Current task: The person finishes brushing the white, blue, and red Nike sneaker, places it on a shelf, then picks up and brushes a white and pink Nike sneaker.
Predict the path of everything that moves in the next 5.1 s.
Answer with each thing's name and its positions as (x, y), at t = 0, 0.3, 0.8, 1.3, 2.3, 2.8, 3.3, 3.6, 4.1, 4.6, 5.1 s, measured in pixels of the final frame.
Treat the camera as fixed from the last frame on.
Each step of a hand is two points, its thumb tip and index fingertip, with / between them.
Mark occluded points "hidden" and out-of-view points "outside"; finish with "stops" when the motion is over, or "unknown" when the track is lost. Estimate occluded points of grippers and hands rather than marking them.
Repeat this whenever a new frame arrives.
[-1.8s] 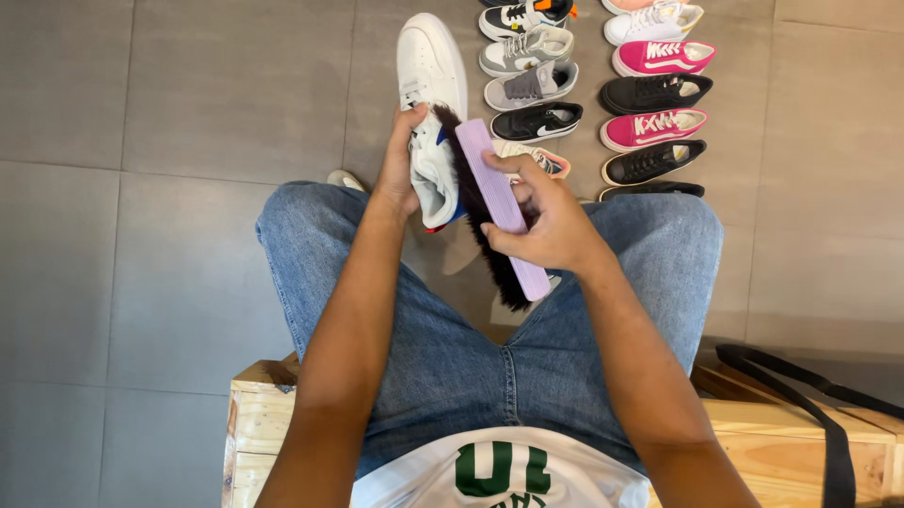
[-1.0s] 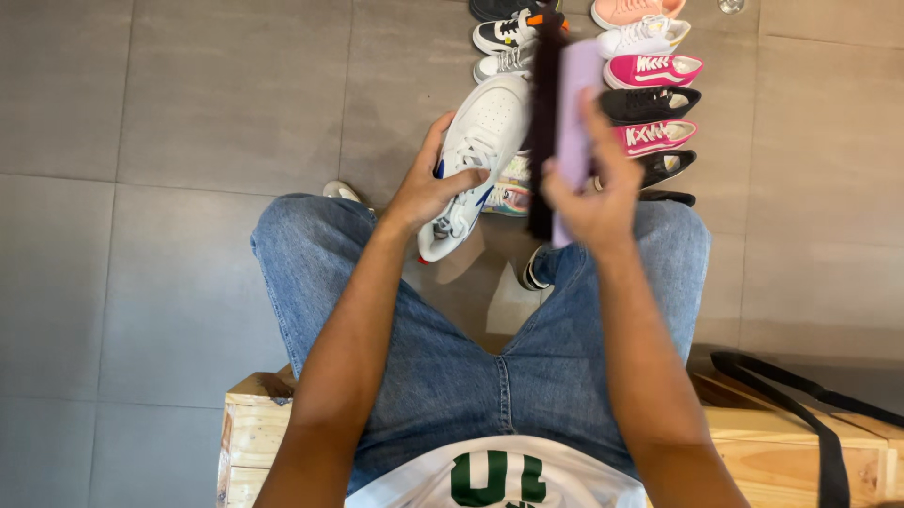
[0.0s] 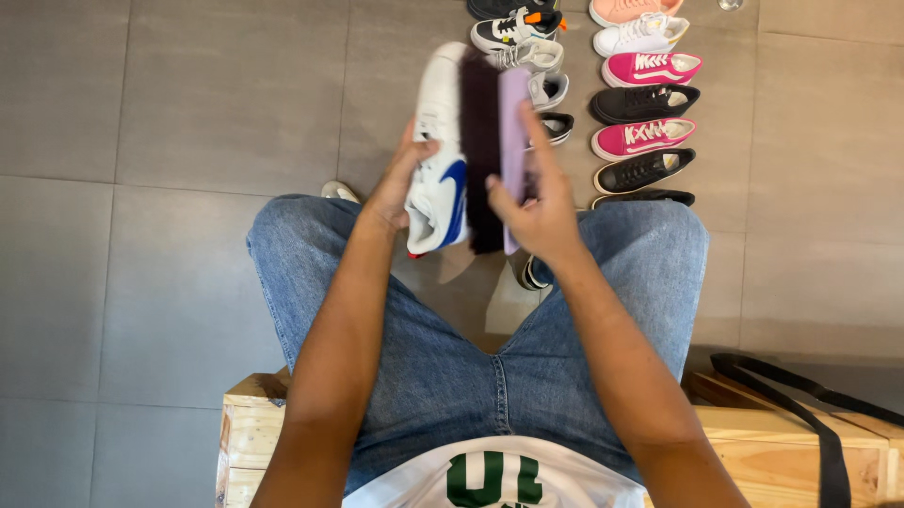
white Nike sneaker with blue swoosh: (439, 152) (395, 130) (395, 127) (382, 116) (418, 144) (437, 149) (465, 171) (435, 136) (451, 168) (457, 188) (462, 182)
lilac brush with dark bristles: (496, 155) (478, 202) (463, 203) (444, 215) (469, 188) (497, 180) (540, 137) (541, 159) (508, 182) (519, 175) (507, 150)
left hand: (440, 151)/(437, 118) (384, 125)/(411, 123) (388, 115)/(415, 116) (383, 119)/(394, 115) (415, 131)/(433, 141) (427, 139)/(449, 141) (463, 176)/(460, 136) (403, 130)/(435, 126) (428, 136)/(422, 114) (413, 123)/(468, 131) (439, 104)/(460, 126)
right hand: (493, 191)/(529, 113) (475, 225)/(481, 159) (467, 237)/(479, 159) (449, 251)/(460, 178) (472, 223)/(489, 151) (498, 203)/(510, 124) (542, 167)/(593, 104) (558, 163)/(532, 160) (510, 182)/(488, 185) (518, 179)/(509, 181) (515, 184)/(523, 121)

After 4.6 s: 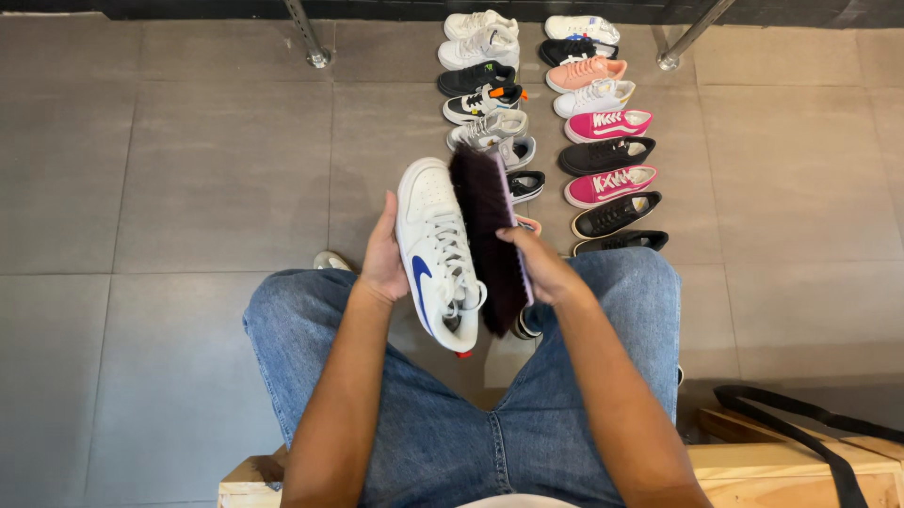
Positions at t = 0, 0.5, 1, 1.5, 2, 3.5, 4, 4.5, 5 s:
white Nike sneaker with blue swoosh: (438, 254) (440, 249) (416, 260) (412, 292) (459, 274) (449, 274) (456, 276) (454, 275) (450, 285)
lilac brush with dark bristles: (493, 237) (478, 217) (438, 236) (430, 251) (524, 195) (492, 204) (537, 172) (532, 177) (487, 209)
left hand: (392, 201)/(444, 202) (412, 187)/(435, 199) (395, 191)/(394, 192) (371, 195)/(395, 185) (479, 236)/(466, 204) (465, 224)/(454, 204) (459, 236)/(472, 213) (450, 229)/(465, 221) (461, 266)/(468, 228)
right hand: (492, 241)/(485, 242) (489, 246)/(489, 192) (448, 271)/(449, 212) (435, 276)/(449, 213) (519, 216)/(558, 165) (494, 217)/(518, 166) (532, 199)/(570, 144) (525, 216)/(577, 158) (491, 237)/(513, 162)

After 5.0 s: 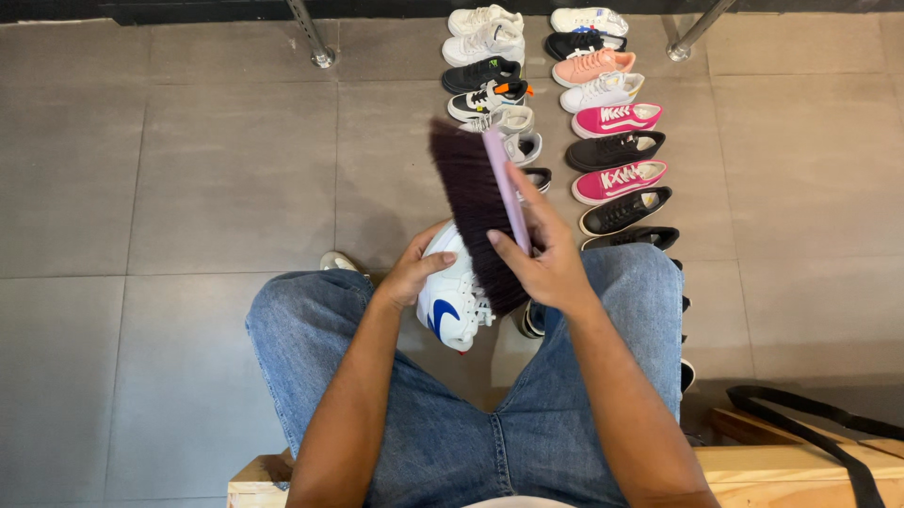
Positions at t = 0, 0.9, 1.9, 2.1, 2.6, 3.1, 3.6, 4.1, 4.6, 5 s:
white Nike sneaker with blue swoosh: (452, 286) (452, 251) (331, 220) (368, 215) (504, 222) (486, 217) (375, 173) (487, 231) (442, 203) (453, 223)
lilac brush with dark bristles: (484, 212) (510, 194) (439, 247) (481, 228) (600, 186) (603, 170) (420, 286) (574, 181) (460, 244) (486, 213)
left hand: (462, 268)/(469, 229) (462, 279)/(463, 207) (249, 219)/(271, 208) (277, 223)/(308, 205) (474, 283)/(465, 230) (491, 262)/(477, 241) (387, 183)/(390, 198) (485, 255)/(480, 246) (446, 219)/(438, 219) (457, 215)/(455, 225)
right hand: (489, 240)/(511, 164) (509, 210)/(518, 198) (444, 268)/(457, 253) (480, 227)/(462, 227) (614, 184)/(592, 172) (604, 181)/(600, 171) (420, 305)/(435, 236) (578, 182)/(619, 143) (455, 268)/(457, 208) (486, 246)/(491, 198)

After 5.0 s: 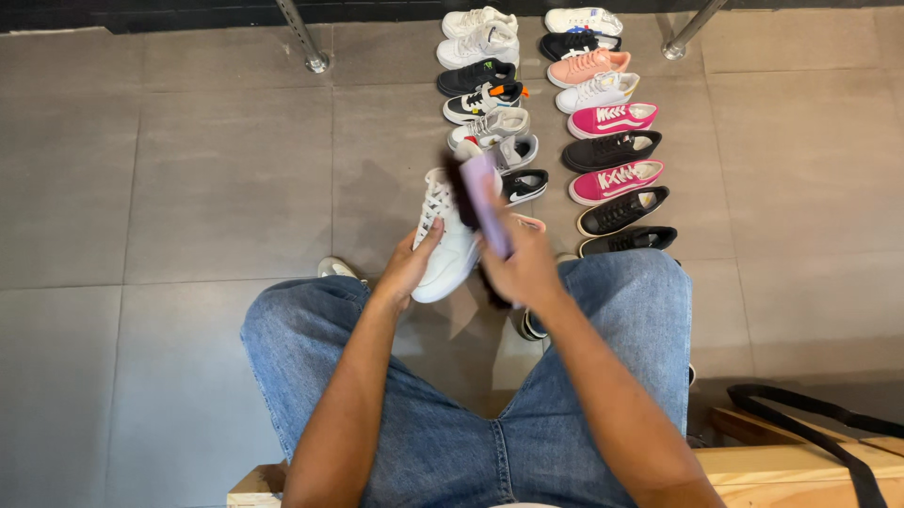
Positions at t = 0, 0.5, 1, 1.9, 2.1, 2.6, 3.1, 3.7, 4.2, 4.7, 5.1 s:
white Nike sneaker with blue swoosh: (449, 229) (456, 228) (460, 222) (445, 205) (451, 220) (461, 240) (427, 229) (460, 260) (453, 251) (442, 236) (422, 230)
lilac brush with dark bristles: (482, 219) (495, 215) (516, 197) (444, 285) (528, 205) (536, 211) (482, 246) (520, 230) (513, 219) (500, 225) (470, 248)
left hand: (453, 222)/(451, 230) (454, 231)/(457, 237) (453, 228)/(463, 242) (429, 237)/(434, 233) (440, 232)/(447, 237) (456, 235)/(463, 243) (452, 230)/(412, 210) (473, 248)/(463, 227) (448, 243)/(450, 221) (442, 227)/(443, 216) (436, 217)/(427, 205)
right hand: (482, 252)/(486, 204) (497, 245)/(504, 198) (512, 222)/(528, 163) (449, 302)/(431, 242) (525, 210)/(552, 147) (550, 203)/(517, 204) (471, 260)/(504, 208) (515, 226)/(566, 167) (503, 224)/(550, 165) (492, 226)/(532, 165) (468, 259)/(490, 186)

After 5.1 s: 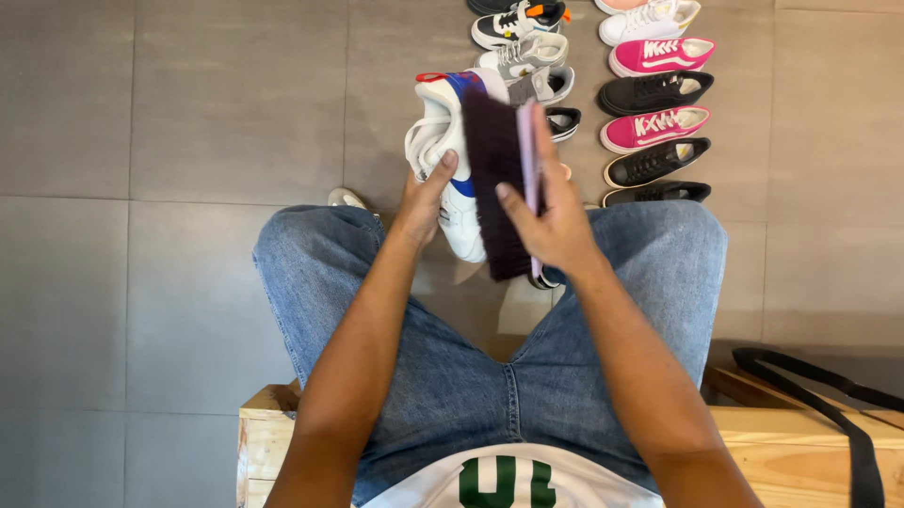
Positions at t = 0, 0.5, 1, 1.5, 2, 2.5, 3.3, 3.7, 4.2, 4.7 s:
white Nike sneaker with blue swoosh: (448, 162) (447, 167) (470, 181) (477, 174) (467, 183) (469, 202) (458, 207) (469, 218) (469, 216) (475, 205)
lilac brush with dark bristles: (504, 183) (502, 199) (531, 164) (572, 173) (565, 172) (566, 178) (536, 193) (528, 179) (521, 190) (572, 164)
left hand: (465, 148)/(454, 135) (425, 128)/(431, 136) (473, 154)/(477, 152) (501, 217)/(481, 143) (500, 231)/(488, 149) (503, 254)/(497, 173) (498, 252)/(496, 182) (502, 273)/(511, 206) (499, 262)/(492, 201) (506, 257)/(500, 179)
right hand: (500, 196)/(535, 113) (491, 213)/(516, 130) (530, 165)/(582, 99) (574, 176)/(600, 100) (560, 185)/(563, 149) (546, 181)/(573, 178) (520, 188)/(552, 186) (513, 190)/(548, 183) (516, 210)/(543, 195) (554, 160)/(580, 157)

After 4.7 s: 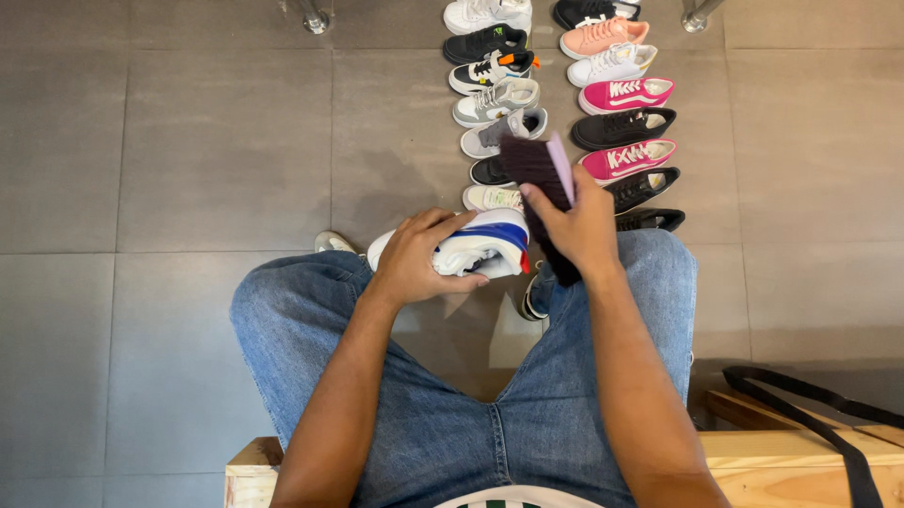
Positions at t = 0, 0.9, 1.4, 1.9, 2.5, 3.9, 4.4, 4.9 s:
white Nike sneaker with blue swoosh: (455, 246) (472, 228) (458, 228) (450, 226) (434, 213) (420, 207) (431, 213) (429, 217)
lilac brush with dark bristles: (545, 202) (567, 190) (512, 215) (509, 207) (495, 218) (496, 218) (514, 208) (485, 229)
left hand: (488, 294)/(478, 219) (474, 235)/(466, 197) (474, 218)/(456, 194) (440, 203)/(437, 197) (420, 198)/(420, 192) (400, 196)/(389, 199) (403, 184)/(406, 193) (418, 176)/(419, 181)
right hand: (528, 198)/(553, 194) (547, 201)/(567, 188) (504, 192)/(510, 189) (531, 181)/(528, 192) (515, 196)/(510, 206) (503, 199)/(511, 198) (531, 183)/(527, 186) (494, 205)/(498, 205)

